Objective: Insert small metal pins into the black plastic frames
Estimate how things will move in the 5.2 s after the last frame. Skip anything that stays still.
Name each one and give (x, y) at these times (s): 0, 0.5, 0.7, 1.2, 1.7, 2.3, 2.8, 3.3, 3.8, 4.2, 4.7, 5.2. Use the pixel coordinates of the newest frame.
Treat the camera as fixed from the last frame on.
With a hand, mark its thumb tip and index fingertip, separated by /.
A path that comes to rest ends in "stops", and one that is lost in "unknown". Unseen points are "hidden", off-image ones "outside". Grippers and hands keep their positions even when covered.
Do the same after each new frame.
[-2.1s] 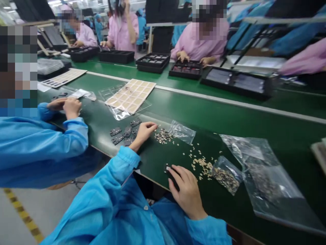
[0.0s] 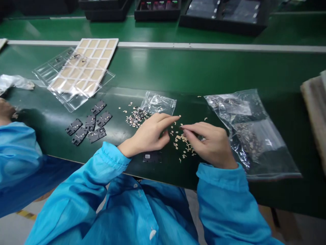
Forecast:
black plastic frame: (152, 157) (152, 157) (152, 157) (152, 157) (152, 157) (152, 157) (152, 157) (152, 157) (150, 156) (159, 143) (167, 139) (167, 141)
small metal pin: (162, 129) (176, 131) (177, 131) (179, 130) hidden hidden (177, 133) (157, 122) (144, 109) (153, 122) (162, 140) (163, 142)
left hand: (168, 130)/(180, 122) (169, 138)/(175, 136) (177, 145)/(180, 138) (176, 135)/(181, 134) (173, 136)/(178, 137) (173, 135)/(180, 136) (173, 138)/(180, 138) (154, 123)/(159, 122) (145, 113)/(145, 100) (151, 124)/(152, 123) (161, 141)/(159, 144) (162, 142)/(160, 146)
right hand: (185, 129)/(179, 130) (178, 131)/(176, 133) (178, 131)/(175, 134) (181, 130)/(179, 132) (180, 133)/(173, 136) (180, 132)/(173, 135) (180, 133)/(174, 138) (192, 128)/(187, 129) (156, 162)/(153, 150) (160, 143)/(157, 137) (168, 133)/(166, 129) (167, 135)/(164, 130)

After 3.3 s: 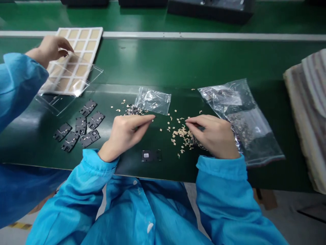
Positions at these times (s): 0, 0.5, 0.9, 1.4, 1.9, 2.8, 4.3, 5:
black plastic frame: (151, 156) (148, 156) (157, 142) (165, 137) stops
small metal pin: (153, 120) (138, 107) (149, 121) (160, 138) (160, 140) (161, 138) (162, 138) hidden
left hand: (150, 122)/(156, 120) (140, 112)/(139, 97) (148, 123)/(148, 123) (159, 140)/(156, 143) (160, 141)/(157, 145) (161, 138)/(156, 144) (161, 138)/(157, 143) (165, 138)/(159, 141)
right hand: (188, 123)/(183, 124) (155, 160)/(151, 149) (158, 142)/(154, 136) (165, 131)/(162, 127) (164, 133)/(160, 128) (165, 132)/(160, 127) (165, 133)/(160, 126) (162, 137)/(158, 126)

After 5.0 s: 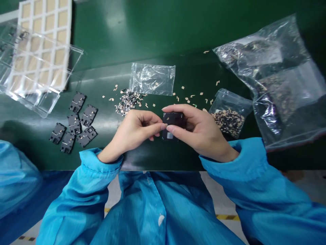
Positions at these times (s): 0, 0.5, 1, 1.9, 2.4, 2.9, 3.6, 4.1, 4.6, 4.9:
black plastic frame: (173, 126) (174, 126) (169, 126) (169, 125) (169, 126) (170, 127) (170, 128) (180, 129) stops
left hand: (170, 127)/(163, 131) (168, 129)/(163, 133) (165, 127)/(158, 128) (162, 119)/(156, 94) (170, 122)/(164, 129) (170, 122)/(164, 126) (160, 118)/(164, 117) (163, 141)/(170, 132) (164, 147)/(171, 137) (165, 148)/(170, 138)
right hand: (167, 125)/(160, 112) (168, 126)/(161, 116) (166, 141)/(155, 109) (166, 134)/(161, 113) (164, 140)/(163, 118) (165, 142)/(164, 119) (173, 141)/(168, 118) (182, 144)/(170, 120) (181, 147)/(170, 123) (179, 147)/(168, 123)

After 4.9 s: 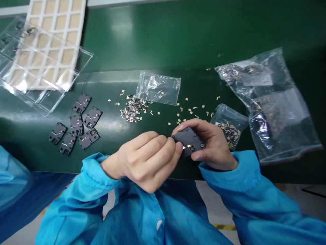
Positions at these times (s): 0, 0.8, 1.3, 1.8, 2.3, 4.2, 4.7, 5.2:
black plastic frame: (188, 142) (187, 141) (188, 138) (185, 128) (195, 129) hidden hidden hidden
left hand: (174, 158)/(178, 148) (174, 157)/(178, 152) (176, 155)/(180, 146) (174, 143)/(181, 134) (175, 142)/(187, 135) (122, 160)/(130, 156) (128, 151)/(128, 145) (144, 108)/(140, 110)
right hand: (190, 159)/(176, 133) (190, 158)/(176, 133) (191, 154)/(177, 129) (184, 136)/(177, 127) (179, 139)/(176, 138) unknown

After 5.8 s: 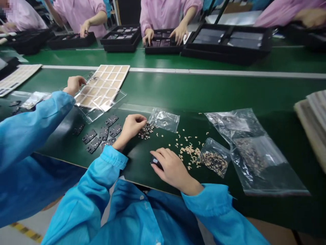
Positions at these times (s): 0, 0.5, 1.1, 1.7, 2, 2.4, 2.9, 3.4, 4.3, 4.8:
black plastic frame: (157, 162) (164, 161) stops
small metal pin: hidden hidden (170, 144) (175, 146) (177, 147) (181, 148) (181, 149) (181, 151) (182, 149) (184, 150)
left hand: (144, 120)/(146, 122) (168, 140)/(165, 138) (173, 144)/(167, 150) (169, 144)/(168, 144) (171, 147)/(171, 146) (179, 148)/(180, 149) (186, 158)/(190, 155) (180, 156)/(181, 154) (177, 151)/(183, 153) (178, 152)/(184, 153)
right hand: (154, 163)/(149, 153) (161, 148)/(158, 143) (173, 148)/(168, 148) (172, 146)/(165, 147) (173, 146)/(167, 146) (184, 150)/(177, 151) (192, 156)/(186, 155) (183, 149)/(179, 151) (183, 151)/(177, 151) (189, 149)/(183, 152)

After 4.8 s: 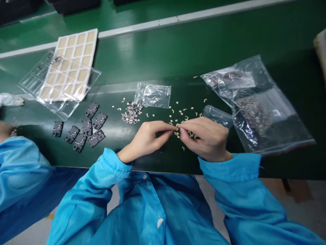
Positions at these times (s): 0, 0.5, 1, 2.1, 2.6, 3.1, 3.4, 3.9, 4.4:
black plastic frame: (153, 149) (153, 149) (149, 153) (162, 130) (162, 132) (159, 132) (153, 132) (153, 131) (158, 129)
small metal pin: (177, 128) (147, 114) (142, 107) (163, 134) (162, 133) (163, 133) (162, 133) stops
left hand: (171, 131)/(178, 132) (145, 116)/(147, 112) (145, 113)/(142, 110) (162, 135)/(159, 138) (162, 135)/(159, 138) (164, 136)/(158, 137) (163, 135)/(158, 137) (162, 136)/(157, 140) (162, 137)/(158, 140)
right hand: (183, 126)/(177, 130) (217, 118)/(202, 117) (154, 151)/(153, 144) (165, 126)/(162, 119) (164, 128)/(160, 119) (160, 129)/(158, 122) (156, 131)/(159, 132) (157, 128)/(161, 132) (160, 128)/(163, 131)

